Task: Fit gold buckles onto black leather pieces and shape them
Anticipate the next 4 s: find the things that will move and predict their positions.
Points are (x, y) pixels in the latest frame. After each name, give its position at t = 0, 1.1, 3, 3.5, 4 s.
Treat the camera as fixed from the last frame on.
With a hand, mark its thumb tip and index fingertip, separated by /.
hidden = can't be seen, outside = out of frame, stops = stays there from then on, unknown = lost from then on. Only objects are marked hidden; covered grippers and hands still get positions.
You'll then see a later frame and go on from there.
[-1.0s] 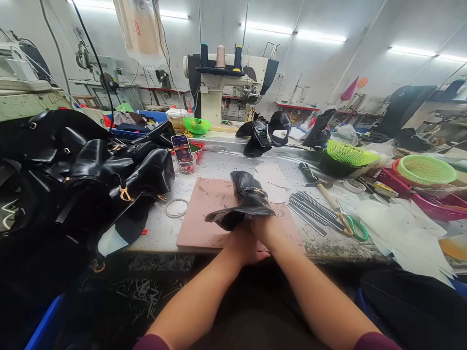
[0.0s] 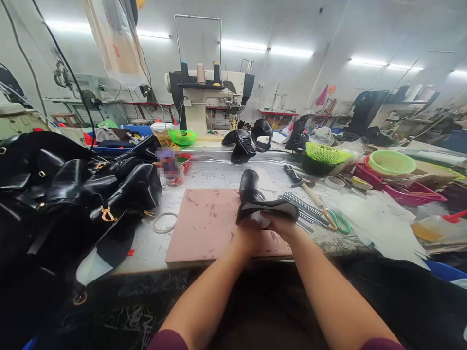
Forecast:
black leather boot upper with gold buckle: (259, 201) (270, 201) (268, 204) (266, 205) (214, 208)
right hand: (258, 212)/(259, 209) (264, 220)/(265, 216) (252, 229)/(249, 217) (272, 238)/(261, 233) (250, 218)/(238, 216)

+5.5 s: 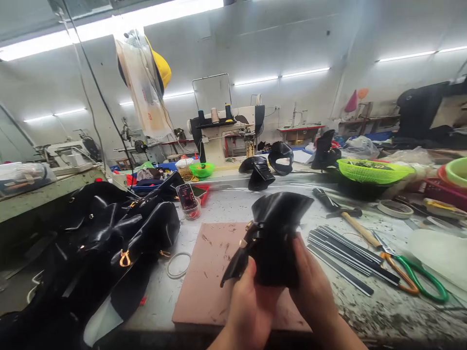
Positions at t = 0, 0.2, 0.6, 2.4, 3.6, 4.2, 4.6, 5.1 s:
black leather boot upper with gold buckle: (271, 241) (266, 241) (257, 238) (238, 262) (273, 246) (268, 255) (272, 258) (277, 262)
left hand: (252, 255)/(267, 248) (242, 251)/(252, 241) (246, 253)/(254, 238) (260, 283)/(266, 267) (265, 269)/(292, 266) unknown
right hand: (298, 266)/(298, 246) (296, 265)/(287, 241) (284, 259)/(274, 238) (277, 280)/(266, 248) (310, 258)/(276, 252) (288, 266)/(278, 262) (295, 276)/(281, 267) (314, 243)/(318, 247)

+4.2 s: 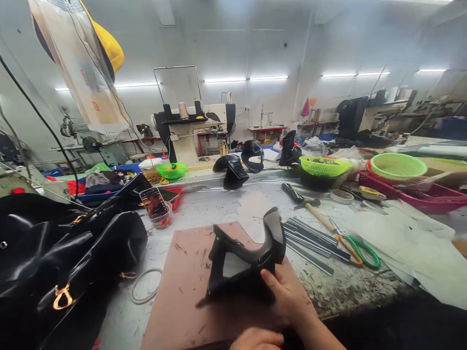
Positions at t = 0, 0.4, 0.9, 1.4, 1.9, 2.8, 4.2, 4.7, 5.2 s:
black leather boot upper with gold buckle: (247, 261) (251, 261) (256, 266) (255, 272) stops
narrow black reinforcing strip: hidden hidden (292, 242) (287, 321) (279, 329) (189, 322) (239, 320) (243, 323) (250, 327)
right hand: (266, 267)/(257, 264) (273, 275)/(260, 267) (286, 236)/(290, 239) (305, 329)/(306, 328) (287, 340)/outside outside (246, 318)/(253, 327) (252, 324)/(261, 328) (259, 315)/(268, 331)

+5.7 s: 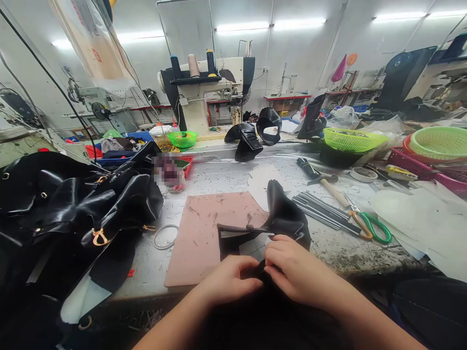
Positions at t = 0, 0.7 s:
narrow black reinforcing strip: (258, 269) (272, 249)
left hand: (260, 282)/(263, 281) (269, 269)/(261, 275)
right hand: (270, 265)/(272, 278) (283, 244)/(278, 232)

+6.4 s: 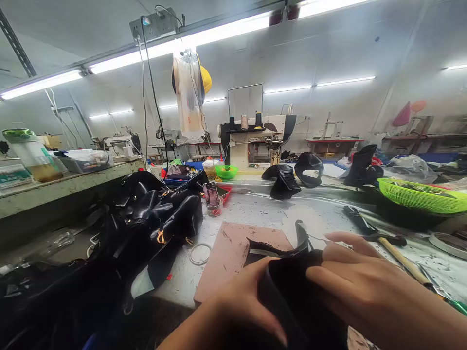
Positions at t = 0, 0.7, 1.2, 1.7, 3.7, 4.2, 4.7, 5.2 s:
black leather boot upper with gold buckle: (281, 251) (281, 251) (281, 251) (281, 251) (280, 252) (276, 264) (278, 275) (268, 281)
black fabric boot lining: (299, 303) (281, 293) (321, 311) (343, 338) (323, 287) (310, 299) (330, 274) (282, 323)
left hand: outside/(303, 276) (260, 250)/(254, 242) (326, 308)/(314, 287) outside/(318, 343) unknown
right hand: (312, 276)/(325, 297) (324, 308)/(313, 295) (355, 322)/(319, 278) (343, 335)/(333, 332) (306, 209)/(313, 227) (335, 202)/(320, 218) (316, 289)/(309, 274) (303, 272)/(297, 267)

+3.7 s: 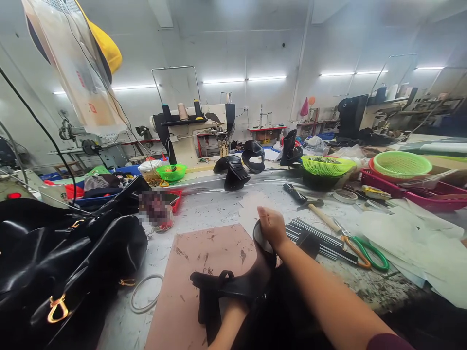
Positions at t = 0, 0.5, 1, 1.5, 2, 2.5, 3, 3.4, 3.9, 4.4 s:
black leather boot upper with gold buckle: (237, 282) (239, 290) (244, 308) (235, 326) (234, 314) outside outside outside outside outside
black fabric boot lining: (285, 287) (276, 303) (287, 268) outside (243, 322) (247, 300) (246, 282) (242, 273) (243, 261) (243, 269)
right hand: (257, 206)/(266, 222) (278, 193)/(270, 211) (280, 296)/(271, 277) (265, 282)/(259, 273) (258, 272)/(261, 256) outside unknown

